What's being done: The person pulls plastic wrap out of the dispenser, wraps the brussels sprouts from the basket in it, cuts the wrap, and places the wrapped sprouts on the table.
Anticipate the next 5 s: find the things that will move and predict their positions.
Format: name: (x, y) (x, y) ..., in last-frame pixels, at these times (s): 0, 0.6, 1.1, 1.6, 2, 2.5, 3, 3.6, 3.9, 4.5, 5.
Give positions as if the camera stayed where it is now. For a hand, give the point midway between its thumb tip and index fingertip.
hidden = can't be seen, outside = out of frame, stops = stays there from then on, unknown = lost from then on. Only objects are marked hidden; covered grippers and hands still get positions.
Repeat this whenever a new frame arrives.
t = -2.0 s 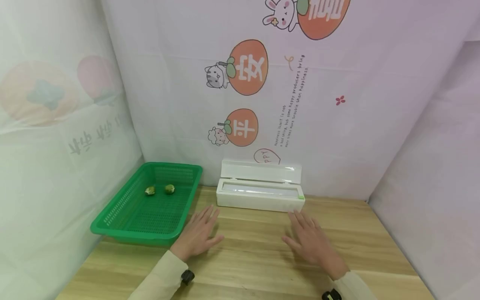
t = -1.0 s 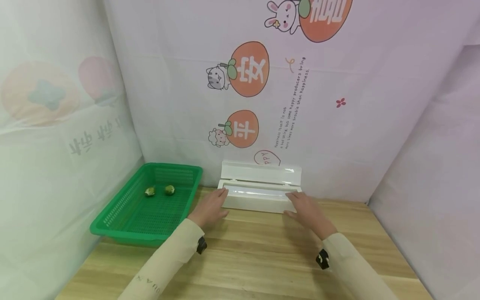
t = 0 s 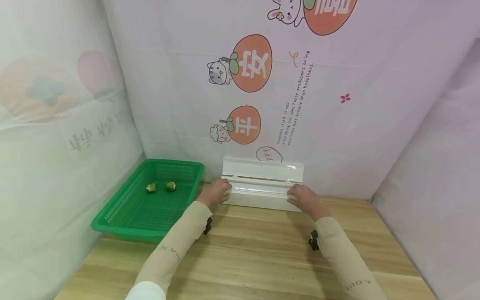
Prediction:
left hand: (234, 194) (236, 191) (236, 189) (236, 186) (234, 184) (232, 183) (231, 182) (232, 179) (231, 181) (229, 182) (224, 199)
right hand: (292, 199) (293, 197) (295, 195) (294, 191) (295, 188) (298, 187) (299, 185) (303, 186) (304, 186) (309, 190) (311, 209)

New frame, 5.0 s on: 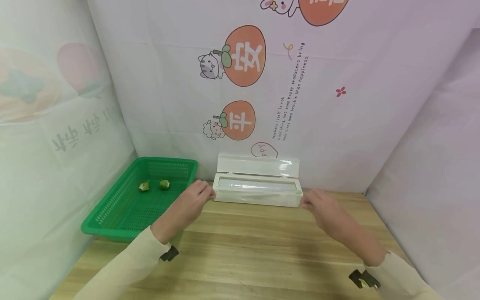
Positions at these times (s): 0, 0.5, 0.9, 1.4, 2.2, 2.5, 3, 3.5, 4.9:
clear plastic wrap sheet: (258, 193) (257, 213) (256, 224) stops
left hand: (219, 198) (217, 231) (221, 251) (221, 250) (220, 244) (225, 242) (222, 247) (224, 241) (226, 233)
right hand: (308, 206) (302, 237) (298, 254) (293, 255) (299, 256) (297, 257) (303, 253) (300, 251) (299, 253)

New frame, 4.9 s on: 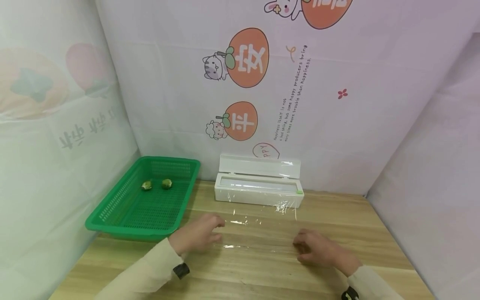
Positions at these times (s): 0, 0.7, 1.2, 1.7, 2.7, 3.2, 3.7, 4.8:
brussels sprout: (167, 183) (167, 183) (168, 183) (167, 184) (174, 179) (191, 177) (222, 194) (256, 234)
left hand: (227, 232) (193, 181) (175, 177) (172, 182) (179, 182) (195, 180) (226, 199) (260, 238)

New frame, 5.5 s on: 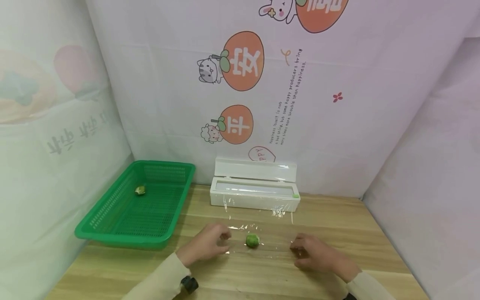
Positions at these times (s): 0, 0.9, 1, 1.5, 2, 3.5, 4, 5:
brussels sprout: (252, 241) (252, 241) (252, 241) (252, 241) (252, 241) (251, 229) stops
clear plastic wrap sheet: (254, 230) (254, 230) (254, 230) (254, 230) (254, 229) (254, 219) (254, 219) (253, 214)
left hand: (235, 245) (220, 258) (219, 258) (218, 257) (218, 253) (220, 228) (226, 223) (255, 228)
right hand: (296, 257) (300, 260) (299, 261) (299, 259) (299, 254) (295, 234) (297, 230) (256, 229)

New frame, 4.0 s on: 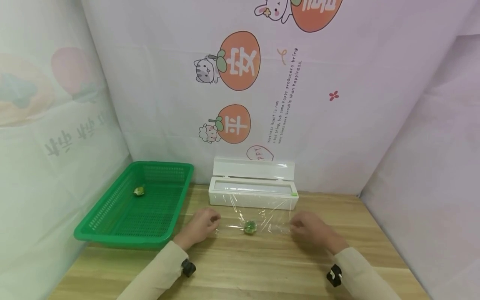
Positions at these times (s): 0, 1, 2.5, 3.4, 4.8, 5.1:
brussels sprout: (250, 227) (250, 224) (249, 215) stops
clear plastic wrap sheet: (253, 217) (253, 212) (253, 209) (258, 211) (247, 207) (247, 207)
left hand: (225, 222) (254, 227) (254, 214) (251, 214) (277, 197) (286, 195)
right hand: (295, 228) (255, 228) (252, 218) (273, 207) (293, 196) (294, 195)

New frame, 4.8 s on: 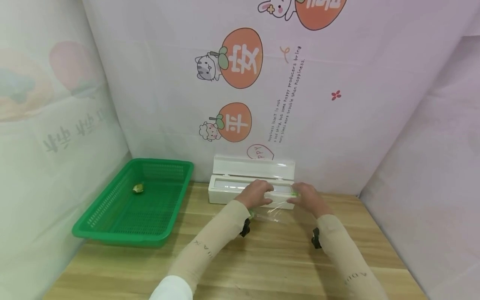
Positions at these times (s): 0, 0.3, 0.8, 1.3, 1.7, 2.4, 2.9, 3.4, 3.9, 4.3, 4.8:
green slide cutter: (295, 195) (295, 195) (295, 195) (297, 195) (296, 194) (293, 195) (278, 192) (253, 190) (217, 185) (214, 187) (213, 187)
left hand: (278, 197) (287, 194) (298, 196) (303, 197) (303, 198) (294, 195) (279, 197) (260, 194) (224, 191) (218, 189) (231, 193)

